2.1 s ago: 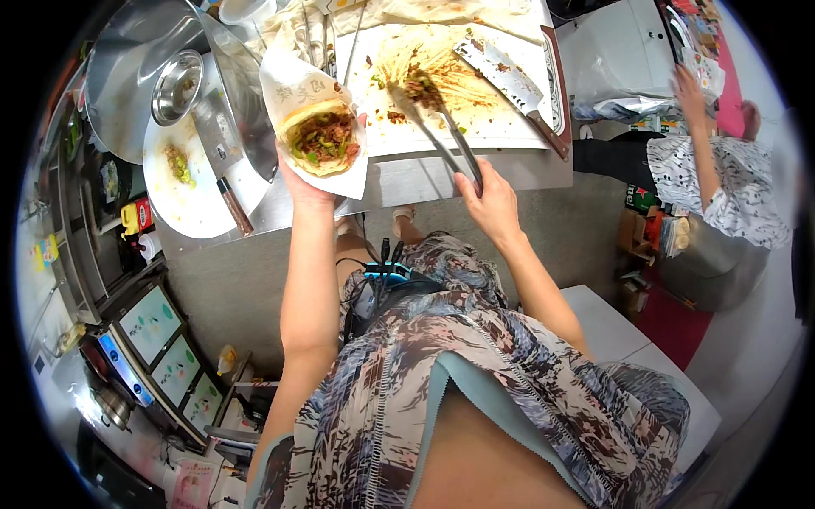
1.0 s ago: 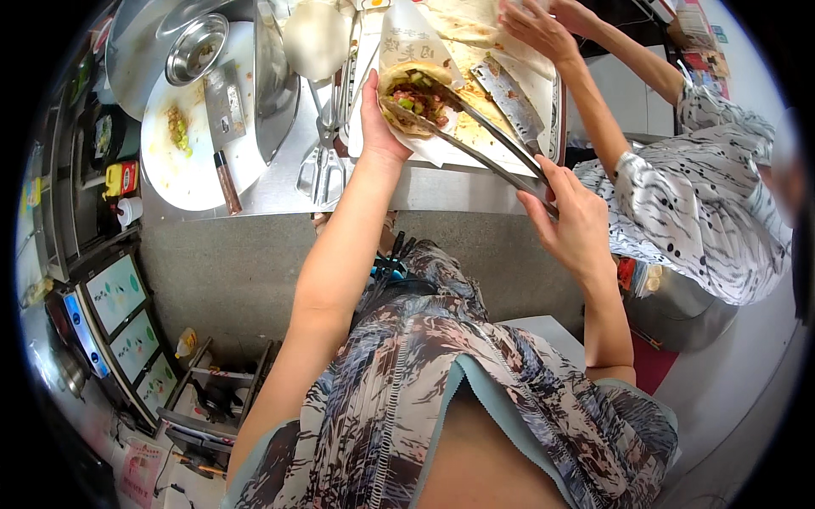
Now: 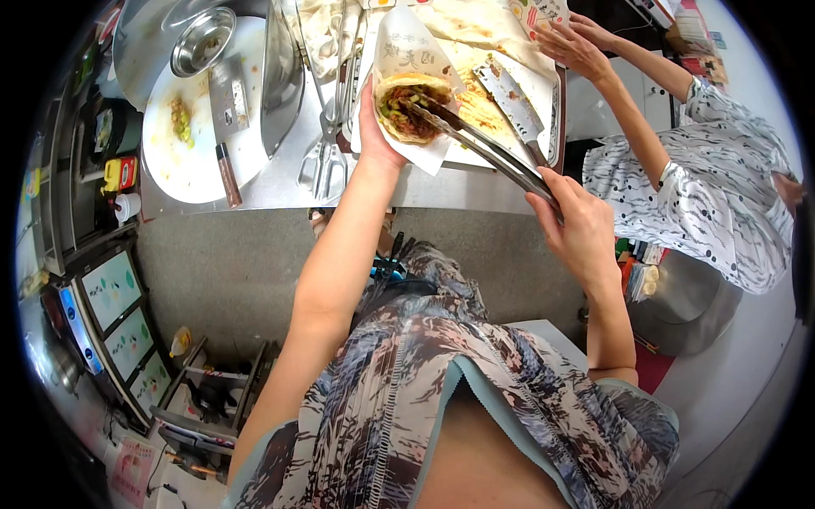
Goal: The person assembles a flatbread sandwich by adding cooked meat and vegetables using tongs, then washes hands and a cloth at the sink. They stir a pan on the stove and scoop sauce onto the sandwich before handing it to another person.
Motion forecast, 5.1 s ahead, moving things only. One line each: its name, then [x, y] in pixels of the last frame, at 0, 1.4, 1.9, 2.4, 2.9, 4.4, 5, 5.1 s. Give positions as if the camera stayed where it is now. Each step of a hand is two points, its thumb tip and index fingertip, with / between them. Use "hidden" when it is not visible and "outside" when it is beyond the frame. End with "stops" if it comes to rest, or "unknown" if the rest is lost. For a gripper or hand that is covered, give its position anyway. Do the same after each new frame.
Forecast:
filled flatbread sandwich in paper wrapper: [414, 101] [358, 120] [349, 125] [342, 132] [335, 132] [336, 141] [336, 101] [335, 96]
metal serving tongs: [490, 151] [509, 126] [535, 141] [510, 146] [497, 114] [479, 33] stops
mottled cleaver with dark wooden handle: [512, 104] [512, 104] [512, 104] [512, 104] [512, 104] [490, 101] [464, 113] [457, 116]
left hand: [371, 78]/[412, 64] [324, 100]/[363, 82] [310, 108]/[350, 88] [303, 114]/[342, 94] [297, 118]/[339, 97] [299, 118]/[342, 102] [299, 88]/[338, 67] [297, 84]/[337, 64]
right hand: [539, 197]/[549, 175] [510, 175]/[528, 160] [524, 169]/[507, 175] [500, 188]/[520, 175] [480, 170]/[493, 158] [494, 157]/[495, 151] [461, 160]/[462, 167] [453, 165]/[452, 172]

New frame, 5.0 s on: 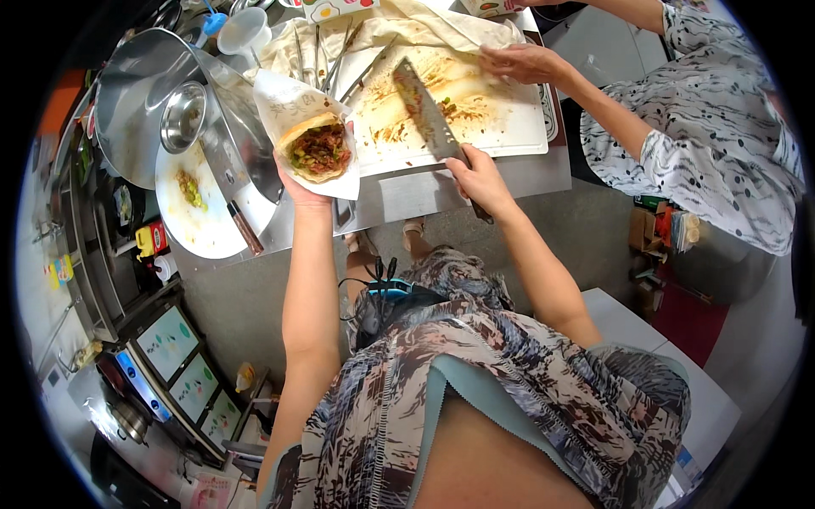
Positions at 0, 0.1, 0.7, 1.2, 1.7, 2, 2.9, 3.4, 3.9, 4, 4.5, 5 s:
filled flatbread sandwich in paper wrapper: [313, 141] [311, 138] [310, 151] [318, 159] [311, 172] [302, 195] [294, 209] [323, 191] [320, 201] [322, 200] [323, 198] [348, 149]
metal serving tongs: [348, 73] [348, 73] [348, 73] [348, 73] [348, 73] [348, 73] [334, 134] [495, 129] [508, 133] [504, 140] [460, 148] [438, 149]
mottled cleaver with dark wooden handle: [429, 118] [423, 123] [460, 99] [475, 115] [474, 95] stops
left hand: [276, 142]/[305, 110] [273, 139]/[304, 107] [273, 148]/[305, 118] [277, 158]/[312, 126] [269, 169]/[308, 136] [262, 190]/[298, 153] [252, 210]/[286, 169] [278, 192]/[315, 154] [281, 199]/[318, 166] [283, 196]/[319, 164] [282, 199]/[317, 163] [314, 154]/[339, 124]
right hand: [446, 162]/[449, 167] [439, 169]/[441, 174] [483, 149]/[483, 149] [492, 169]/[495, 157] [499, 145]/[502, 123] [425, 127]/[429, 117] [400, 110]/[393, 123] [511, 146]/[526, 142] [509, 151]/[524, 146] [505, 157]/[520, 153] [490, 155]/[503, 140] [496, 161]/[503, 151]

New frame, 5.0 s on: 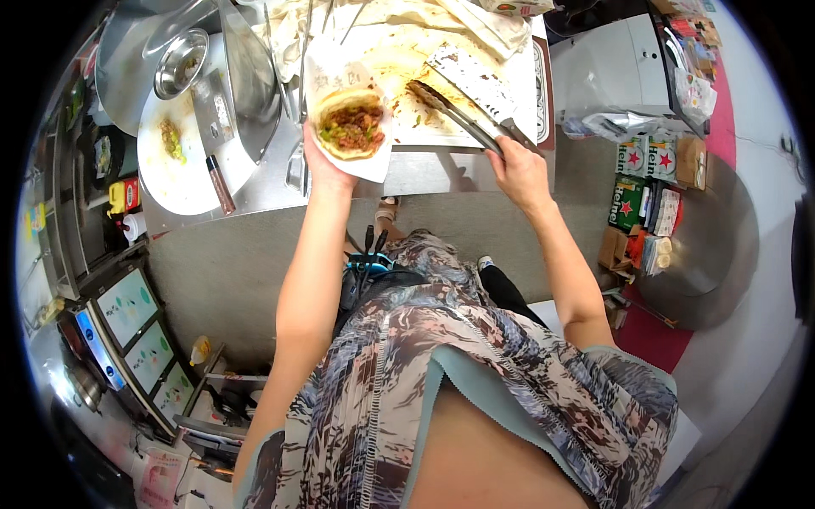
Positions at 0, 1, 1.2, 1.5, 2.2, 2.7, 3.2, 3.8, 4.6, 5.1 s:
filled flatbread sandwich in paper wrapper: [349, 116] [378, 93] [373, 95] [372, 99] [317, 123] [331, 117] [366, 108] [359, 105] [371, 101] [355, 100]
metal serving tongs: [458, 116] [440, 125] [445, 123] [444, 120] [458, 139] [464, 119] [421, 131] [440, 109] [424, 104] [453, 96]
left hand: [314, 115]/[345, 90] [335, 80]/[370, 59] [330, 81]/[366, 58] [327, 84]/[362, 59] [278, 120]/[309, 92] [293, 112]/[324, 86] [320, 90]/[356, 71] [315, 94]/[352, 70] [331, 87]/[369, 64] [320, 88]/[355, 63]
right hand: [493, 152]/[502, 144] [505, 166]/[513, 135] [514, 165]/[519, 136] [513, 165]/[517, 138] [488, 180]/[501, 158] [504, 151]/[510, 138] [498, 162]/[500, 136] [508, 149]/[514, 133] [506, 129]/[502, 120] [528, 142]/[532, 117]

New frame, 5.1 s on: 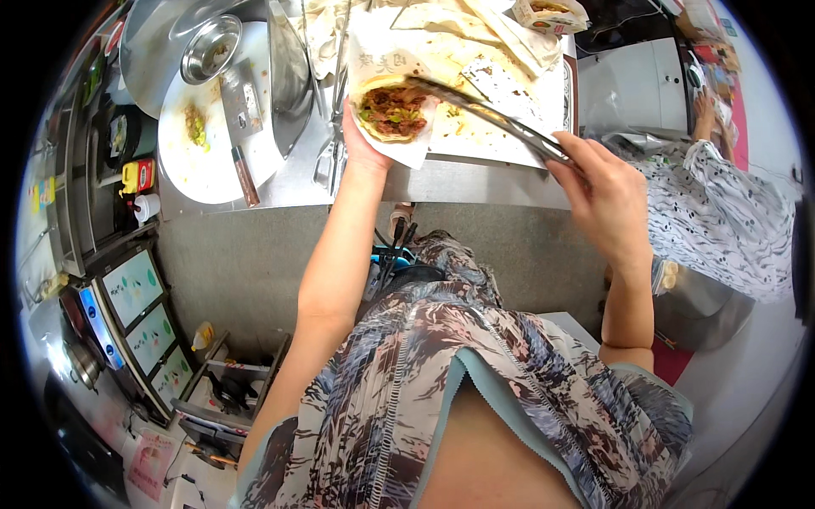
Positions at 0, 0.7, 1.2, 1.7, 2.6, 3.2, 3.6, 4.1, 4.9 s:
filled flatbread sandwich in paper wrapper: [391, 103] [361, 110] [392, 94] [393, 101] [401, 95] [422, 67] [385, 64] [392, 80] [403, 86]
metal serving tongs: [497, 117] [478, 109] [462, 136] [487, 132] [546, 134] [483, 131] [523, 162] [470, 141] [474, 116]
left hand: [358, 87]/[394, 67] [324, 98]/[358, 75] [351, 86]/[385, 67] [352, 86]/[389, 65] [361, 80]/[399, 61] [368, 63]/[408, 33] [339, 64]/[375, 33] [337, 75]/[382, 45] [348, 72]/[394, 47]
right hand: [558, 165]/[564, 142] [502, 144]/[512, 132] [510, 177]/[517, 149] [537, 180]/[549, 137] [611, 187]/[617, 139] [556, 179]/[551, 147] [589, 200]/[596, 164] [550, 190]/[550, 157] [559, 164]/[550, 127]

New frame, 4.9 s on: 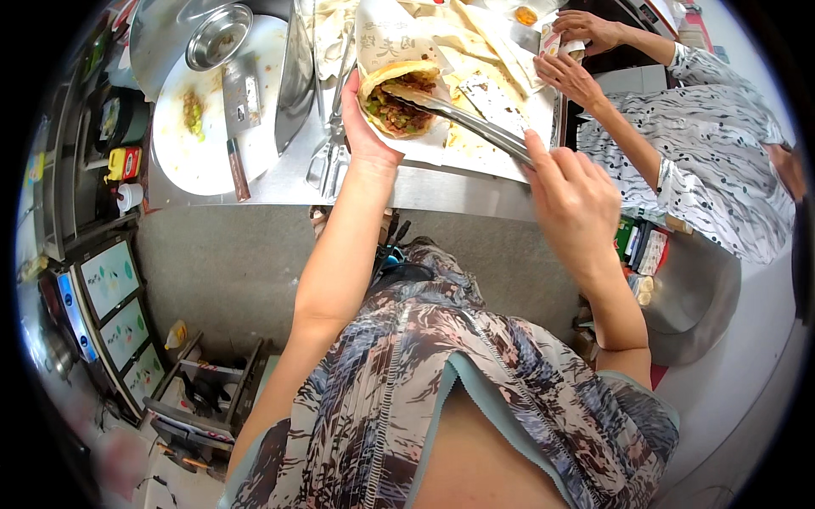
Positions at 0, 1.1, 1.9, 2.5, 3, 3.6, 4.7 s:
filled flatbread sandwich in paper wrapper: [400, 92] [447, 118] [574, 72] [572, 44] [577, 47] [577, 47] hidden
metal serving tongs: [469, 122] [474, 76] [474, 76] [474, 76] [474, 76] [474, 76] hidden
left hand: [351, 74]/[395, 54] [414, 74]/[454, 76] [514, 101]/[529, 125] [437, 129]/[456, 141] [372, 166]/[396, 174] [127, 361]/[128, 343] [61, 269]/[56, 270]
right hand: [544, 169]/[538, 135] [482, 89]/[458, 90] [584, 68]/[579, 63] [558, 31]/[571, 36] [504, 136]/[506, 124] [189, 248]/[187, 236] [44, 194]/[44, 189]

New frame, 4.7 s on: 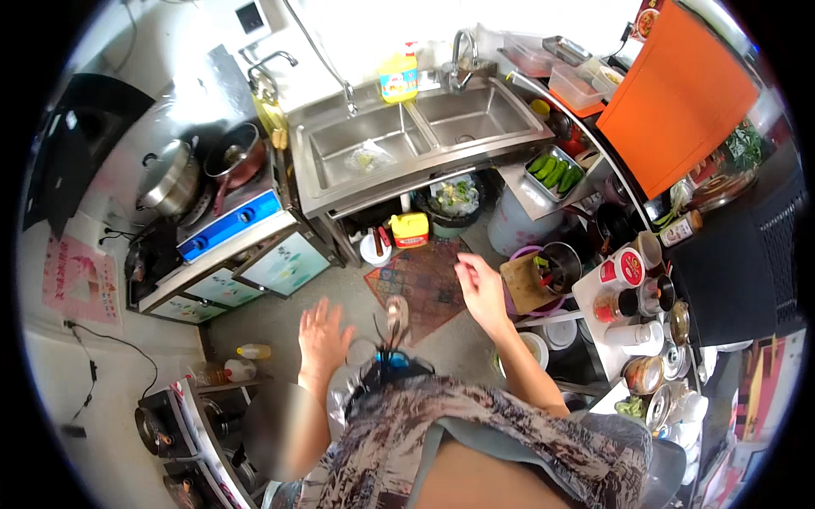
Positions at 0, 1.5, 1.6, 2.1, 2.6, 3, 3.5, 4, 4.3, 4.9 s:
left hand: [351, 329]/[338, 305] [472, 124]/[472, 119] [470, 125]/[471, 119] [473, 110]/[470, 103] [473, 108]/[466, 104] [475, 107]/[469, 108] [455, 104]/[463, 108] [463, 115]/[463, 121] [468, 118]/[462, 112] [359, 224]/[349, 221]
right hand: [461, 269]/[463, 259] [463, 110]/[457, 111] [460, 112]/[455, 113] [467, 102]/[464, 108] [465, 100]/[461, 104] [458, 101]/[457, 109] [460, 93]/[458, 103] [464, 87]/[465, 95] [447, 121]/[451, 126] [425, 123]/[425, 122]

